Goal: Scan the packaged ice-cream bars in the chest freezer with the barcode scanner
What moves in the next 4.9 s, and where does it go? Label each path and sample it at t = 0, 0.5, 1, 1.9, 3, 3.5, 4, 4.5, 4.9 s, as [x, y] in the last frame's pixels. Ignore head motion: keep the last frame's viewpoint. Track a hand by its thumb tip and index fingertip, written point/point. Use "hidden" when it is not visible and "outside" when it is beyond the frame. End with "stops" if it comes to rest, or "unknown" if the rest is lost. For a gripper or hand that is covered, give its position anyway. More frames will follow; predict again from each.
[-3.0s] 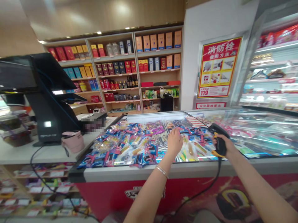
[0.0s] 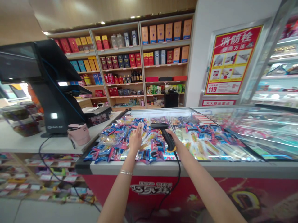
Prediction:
black and yellow barcode scanner: [167, 136] [167, 135] [167, 135] [193, 133] [228, 146] [228, 147] [186, 138] [159, 138] [157, 138]
yellow ice-cream bar in clear wrapper: [141, 128] [140, 127] [140, 128] [153, 125] [182, 138] hidden hidden hidden hidden
ice-cream bar in blue and pink wrapper: hidden hidden hidden hidden hidden hidden hidden [119, 138] [139, 128]
left hand: [140, 132]/[139, 124] [140, 132]/[139, 124] [140, 132]/[139, 124] [155, 130]/[152, 122] [195, 144]/[189, 136] [195, 144]/[190, 138] [135, 132]/[130, 127] [128, 143]/[121, 135] [136, 127]/[138, 124]
right hand: [164, 130]/[162, 133] [165, 129]/[162, 133] [166, 129]/[164, 133] [192, 127]/[189, 129] [224, 139]/[222, 137] [223, 139]/[222, 138] [181, 131]/[180, 132] [154, 133]/[152, 136] [155, 133]/[152, 136]

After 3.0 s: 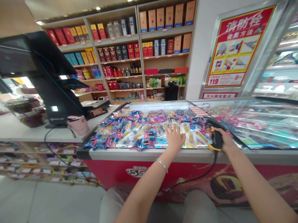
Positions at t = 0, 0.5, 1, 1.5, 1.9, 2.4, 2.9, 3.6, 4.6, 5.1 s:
black and yellow barcode scanner: [216, 136] [215, 136] [176, 128] [151, 128] [150, 129] [149, 128] stops
ice-cream bar in blue and pink wrapper: hidden hidden hidden [115, 129] [134, 120] stops
left hand: [185, 134]/[180, 127] [185, 134]/[182, 129] [129, 123]/[125, 118] [123, 134]/[117, 126] [131, 119]/[133, 116] [134, 122]/[132, 120] [135, 123]/[132, 120] [129, 119]/[132, 119] [130, 118]/[132, 115] [130, 118]/[133, 115]
right hand: [212, 129]/[211, 128] [211, 130]/[211, 128] [171, 122]/[171, 123] [147, 124]/[145, 127] [148, 124]/[145, 127] [147, 123]/[146, 125] [146, 124]/[146, 125] stops

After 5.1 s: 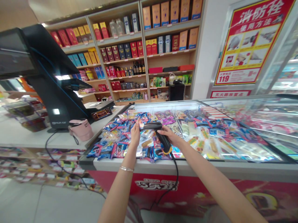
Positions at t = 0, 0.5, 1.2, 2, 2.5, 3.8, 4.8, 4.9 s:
black and yellow barcode scanner: [161, 134] [161, 134] [227, 133] [268, 145] hidden [161, 135] [161, 133] [163, 131]
ice-cream bar in blue and pink wrapper: [141, 126] [141, 125] [171, 119] [210, 133] hidden hidden hidden hidden
ice-cream bar in blue and pink wrapper: hidden hidden hidden hidden hidden [124, 129] [141, 126] [141, 125]
left hand: [139, 122]/[141, 118] [139, 122]/[141, 118] [172, 116]/[173, 112] [227, 142]/[220, 132] [216, 133]/[212, 125] [134, 129]/[125, 130] [137, 129]/[140, 121] [137, 129]/[141, 121]
right hand: [158, 132]/[156, 130] [158, 131]/[157, 131] [226, 125]/[220, 126] [265, 137]/[264, 136] unknown

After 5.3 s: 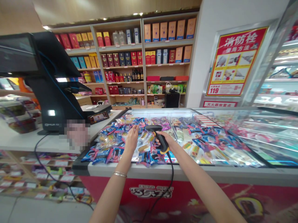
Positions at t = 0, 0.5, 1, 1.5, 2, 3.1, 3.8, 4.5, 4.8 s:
black and yellow barcode scanner: [160, 137] [160, 137] [160, 137] [160, 137] [160, 138] [164, 141] [162, 142] [237, 154] [235, 149]
ice-cream bar in blue and pink wrapper: [139, 130] [138, 130] [139, 130] [139, 130] [139, 130] [140, 133] [141, 132] [192, 139] hidden
left hand: [135, 134]/[139, 125] [135, 134]/[139, 125] [135, 134]/[139, 125] [135, 134]/[141, 126] [135, 135]/[141, 126] [139, 128]/[141, 126] [139, 125]/[144, 126] [205, 147]/[194, 137] [210, 144]/[201, 134]
right hand: [156, 132]/[155, 136] [156, 132]/[155, 136] [157, 132]/[156, 136] [157, 132]/[156, 136] [156, 132]/[156, 136] [156, 137]/[157, 140] [154, 141]/[157, 142] [232, 145]/[228, 146] [232, 141]/[227, 144]

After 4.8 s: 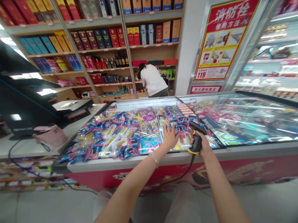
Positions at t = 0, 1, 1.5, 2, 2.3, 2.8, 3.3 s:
black and yellow barcode scanner: [197, 138] [156, 142] [133, 144] [129, 147] [128, 148] [132, 151] [135, 152]
yellow ice-cream bar in clear wrapper: hidden hidden hidden [110, 129] [113, 129] [117, 136] [122, 135]
left hand: [180, 134]/[175, 125] [145, 123]/[144, 114] [112, 132]/[109, 126] [116, 131]/[111, 126] [117, 132]/[115, 126] [120, 138]/[120, 131] [121, 138]/[122, 132]

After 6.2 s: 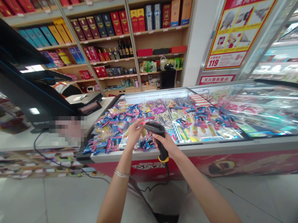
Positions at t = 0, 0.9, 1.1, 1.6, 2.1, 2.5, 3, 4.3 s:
black and yellow barcode scanner: [159, 140] [165, 142] [164, 142] [163, 142] [167, 142] [164, 141] [206, 132] [216, 122]
yellow ice-cream bar in clear wrapper: hidden [132, 134] [132, 131] [135, 126] [135, 120] [140, 115] [176, 107] hidden
right hand: [152, 134]/[153, 139] [158, 137]/[157, 138] [157, 136]/[156, 137] [156, 137]/[155, 138] [159, 137]/[157, 139] [156, 137]/[158, 143] [201, 123]/[199, 123] [215, 116]/[210, 116]

